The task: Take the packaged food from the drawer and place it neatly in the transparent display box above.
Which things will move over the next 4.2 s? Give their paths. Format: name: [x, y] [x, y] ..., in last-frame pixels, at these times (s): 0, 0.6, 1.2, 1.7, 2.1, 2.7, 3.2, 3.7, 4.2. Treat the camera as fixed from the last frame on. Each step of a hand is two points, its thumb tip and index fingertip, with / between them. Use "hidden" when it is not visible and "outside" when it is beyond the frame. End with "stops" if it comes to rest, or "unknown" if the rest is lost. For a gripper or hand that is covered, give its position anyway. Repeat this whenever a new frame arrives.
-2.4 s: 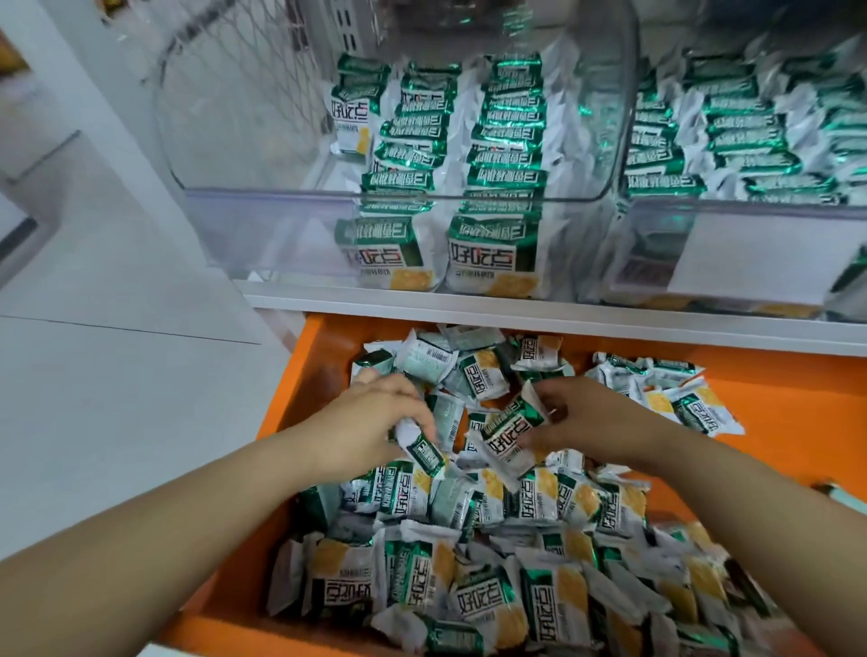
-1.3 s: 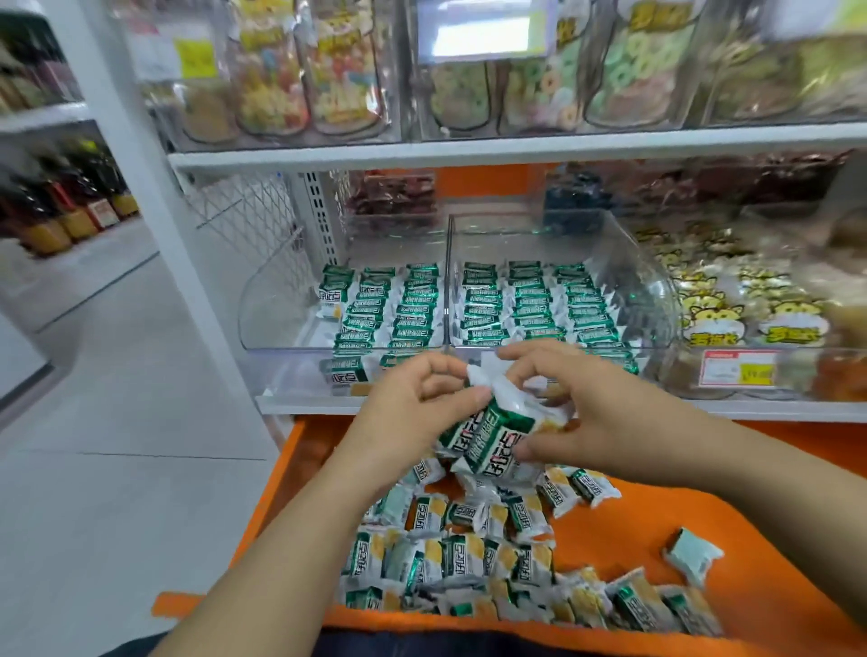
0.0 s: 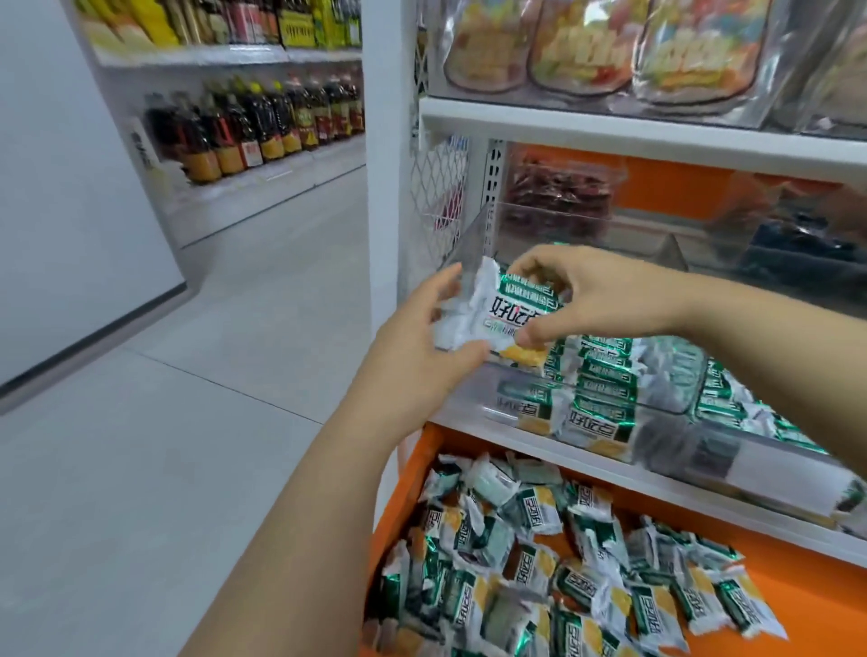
stack of green and white biscuit packets: [508, 317] [492, 296] [485, 307] [484, 312] stops
stack of green and white biscuit packets: hidden hidden hidden hidden hidden hidden [521, 594] [473, 609] [519, 572]
left hand: [486, 341]/[464, 261] [431, 329]/[439, 299] [434, 329]/[438, 300] [436, 330]/[438, 300] [421, 351]/[424, 350] [433, 523]/[420, 473] [442, 527]/[426, 486] [439, 523]/[426, 486] [467, 503]/[460, 465]
right hand: [511, 340]/[502, 286] [488, 316]/[496, 270] [490, 312]/[490, 301] [499, 316]/[485, 288] [514, 345]/[508, 340] [526, 596]/[510, 562] [524, 599]/[511, 574] [492, 606]/[471, 591] [521, 589]/[514, 554]

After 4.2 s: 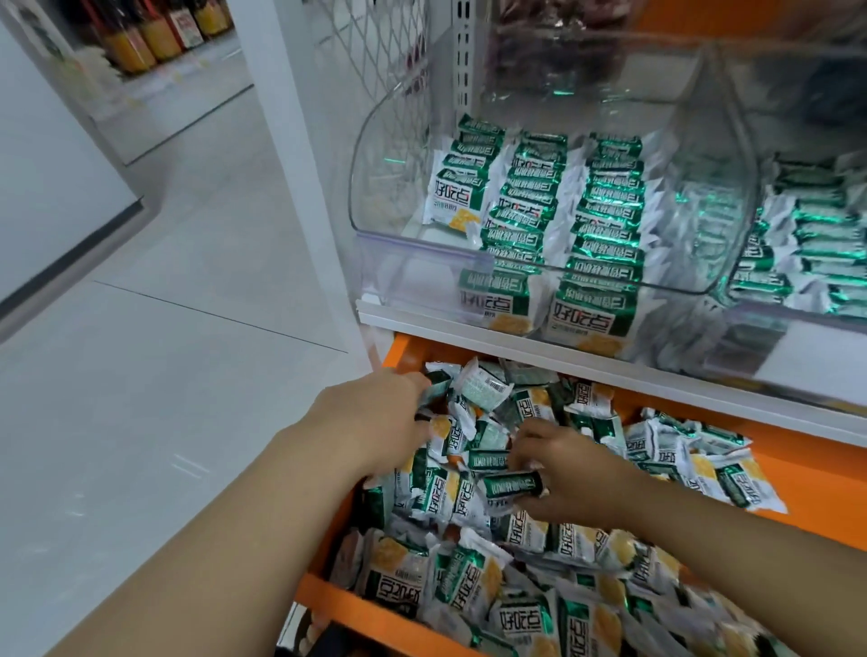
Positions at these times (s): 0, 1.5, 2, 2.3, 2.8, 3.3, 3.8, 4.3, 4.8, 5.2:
stack of green and white biscuit packets: [504, 481] [439, 158] [438, 205] [431, 215] [435, 217] [433, 208] [436, 207] [442, 212] stops
stack of green and white biscuit packets: hidden hidden hidden hidden hidden hidden hidden [450, 585] [467, 568] [479, 494]
left hand: [438, 419]/[433, 377] [374, 252]/[359, 180] [386, 258]/[380, 195] [390, 261]/[379, 195] [387, 261]/[380, 193] [386, 257]/[379, 193] [370, 270]/[362, 210] [363, 427]/[371, 397] [363, 416]/[385, 360] [364, 416]/[384, 355]
right hand: [506, 498]/[500, 463] [439, 171]/[440, 103] [428, 211]/[434, 159] [426, 228]/[448, 202] [455, 231]/[434, 181] [451, 220]/[449, 200] [420, 228]/[437, 190] [479, 413]/[471, 416] [471, 577]/[456, 517] [479, 498]/[488, 461]

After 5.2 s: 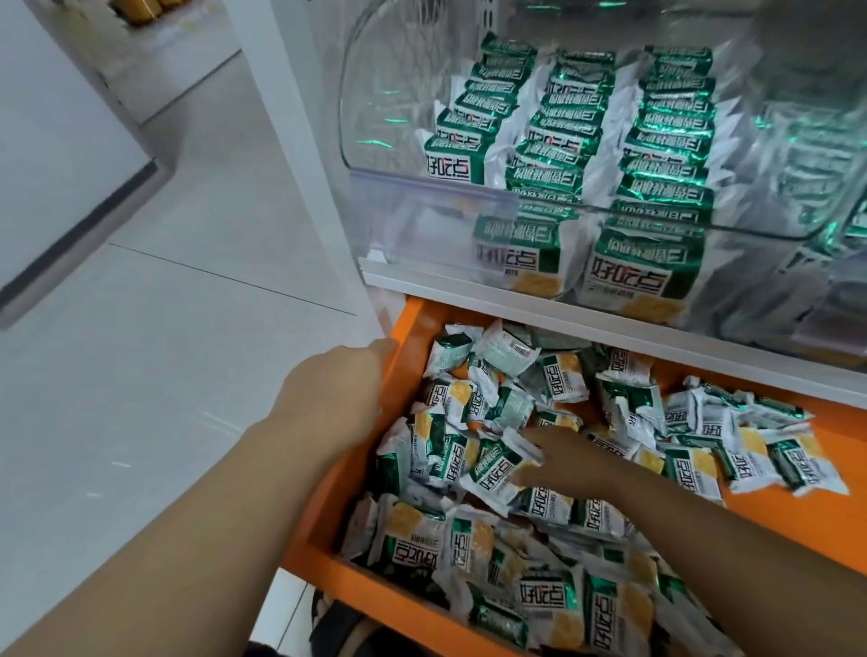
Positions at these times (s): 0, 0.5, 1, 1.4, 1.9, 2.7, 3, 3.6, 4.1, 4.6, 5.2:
stack of green and white biscuit packets: [499, 469] [482, 477] [525, 412] [523, 328] [335, 10] [435, 141] [439, 162] [438, 173] stops
left hand: [373, 387]/[394, 321] [373, 389]/[394, 322] [502, 483]/[507, 338] [552, 398]/[542, 242] [422, 158]/outside [343, 216]/[366, 124] [346, 214]/[375, 128] [348, 208]/[377, 127] [358, 325]/[369, 327] [389, 400]/[408, 373] [410, 385]/[428, 352]
right hand: [498, 474]/[509, 435] [483, 484]/[501, 467] [537, 466]/[562, 430] [552, 453]/[638, 212] [337, 141]/outside [427, 170]/[432, 100] [443, 179]/[433, 120] [437, 187]/[452, 163] [454, 223]/[464, 240] [555, 462]/[547, 434] [548, 504]/[534, 502]

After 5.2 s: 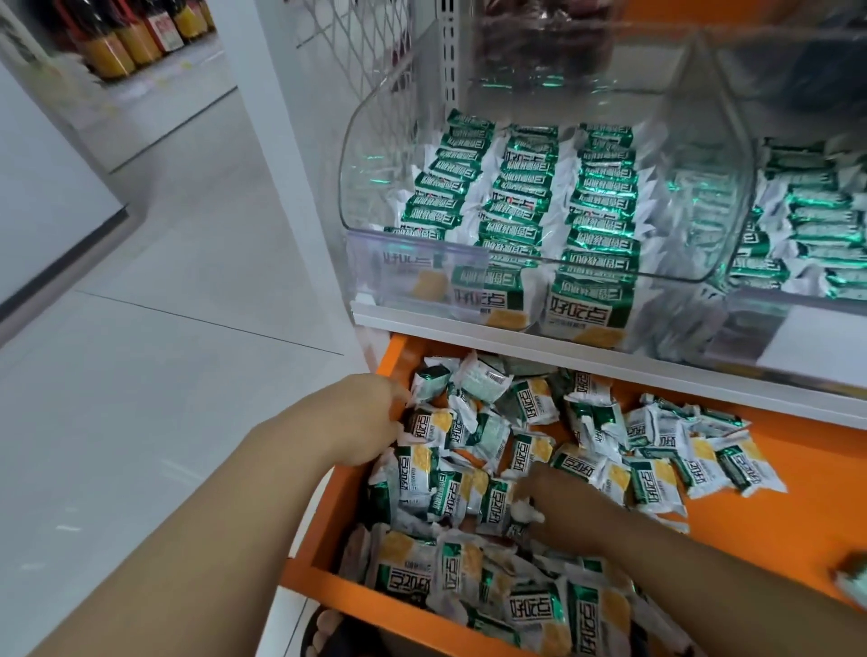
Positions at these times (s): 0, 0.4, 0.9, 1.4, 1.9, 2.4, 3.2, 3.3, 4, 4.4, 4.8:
green and white biscuit packet: [497, 507] [503, 393] [417, 200] [400, 214] [409, 257] [406, 268] stops
left hand: [400, 416]/[413, 384] [393, 334]/[399, 331] [382, 323]/[385, 305] [369, 316]/[376, 305] [325, 284]/[331, 227] [334, 291]/[345, 218] [383, 345]/[387, 318] [435, 371]/[437, 345] [609, 500]/[606, 472] [616, 531]/[614, 504] [636, 539]/[635, 508]
right hand: [529, 521]/[516, 521] [511, 394]/[497, 361] [437, 203]/[408, 165] [425, 236]/[422, 210] [422, 243]/[405, 240] [411, 220]/[430, 243] [433, 259]/[434, 243] [496, 328]/[476, 268] [730, 560]/[711, 530] [687, 597]/[673, 576] [719, 656]/[702, 620]

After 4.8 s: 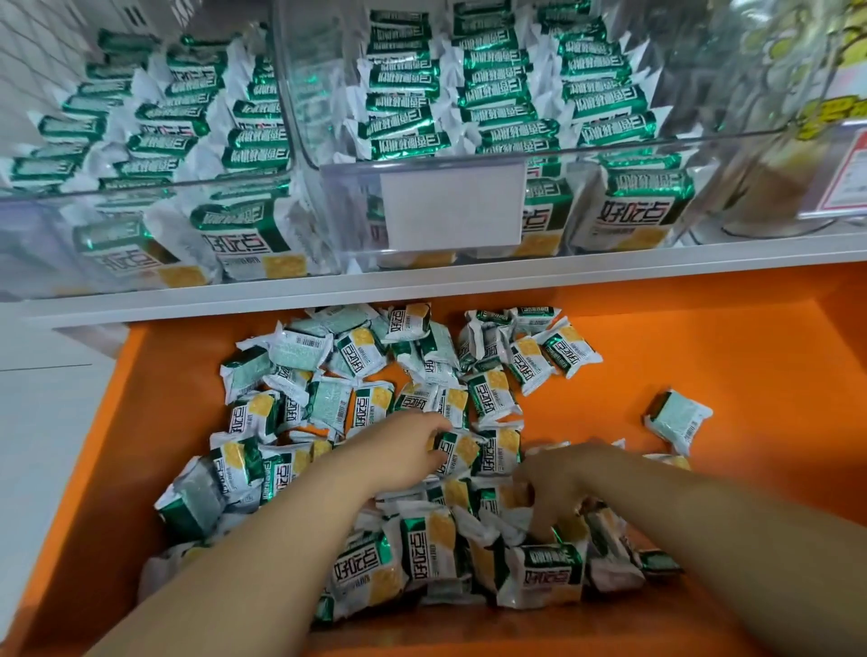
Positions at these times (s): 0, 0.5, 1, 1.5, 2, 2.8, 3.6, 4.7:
bunch of three green and white biscuit packets: [512, 504] [544, 468] [660, 420] [744, 323] [732, 330] [586, 347] [647, 362] outside
left hand: [450, 449]/[455, 418] [465, 439]/[471, 404] [532, 391]/[558, 316] [654, 461]/[634, 319] [693, 482]/[724, 349] [533, 423]/[564, 333] [609, 482]/[607, 385] [409, 98]/outside
right hand: [532, 523]/[529, 495] [554, 484]/[545, 438] [643, 518]/[646, 369] [808, 544]/[862, 267] [781, 553]/[734, 217] outside/[810, 155] [669, 337]/[713, 261] [420, 97]/outside

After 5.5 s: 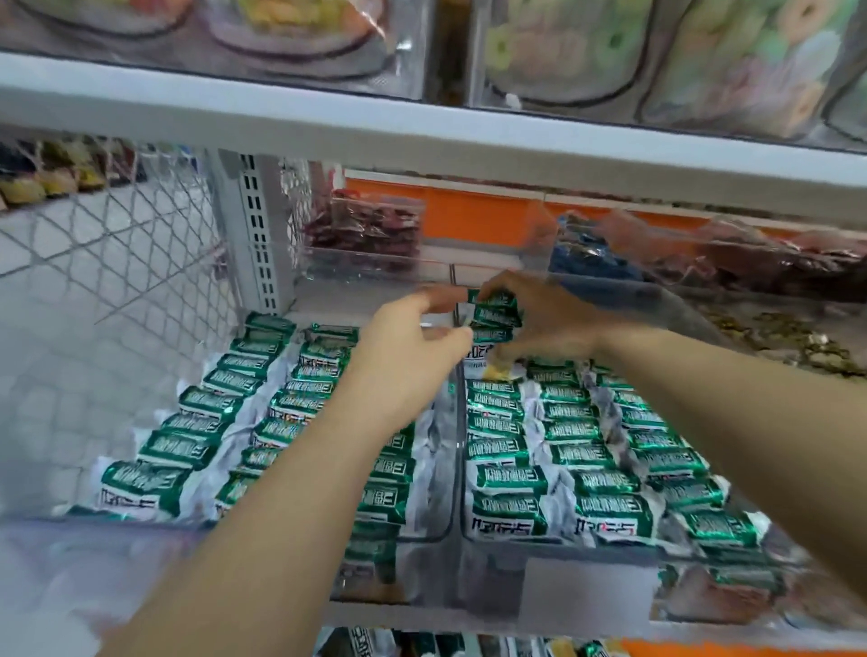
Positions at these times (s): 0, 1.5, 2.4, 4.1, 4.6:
left hand: [472, 322]/[469, 304] [467, 321]/[470, 285] [468, 321]/[471, 285] outside outside
right hand: [486, 361]/[473, 301] [478, 363]/[494, 284] [474, 339]/[469, 290] unknown

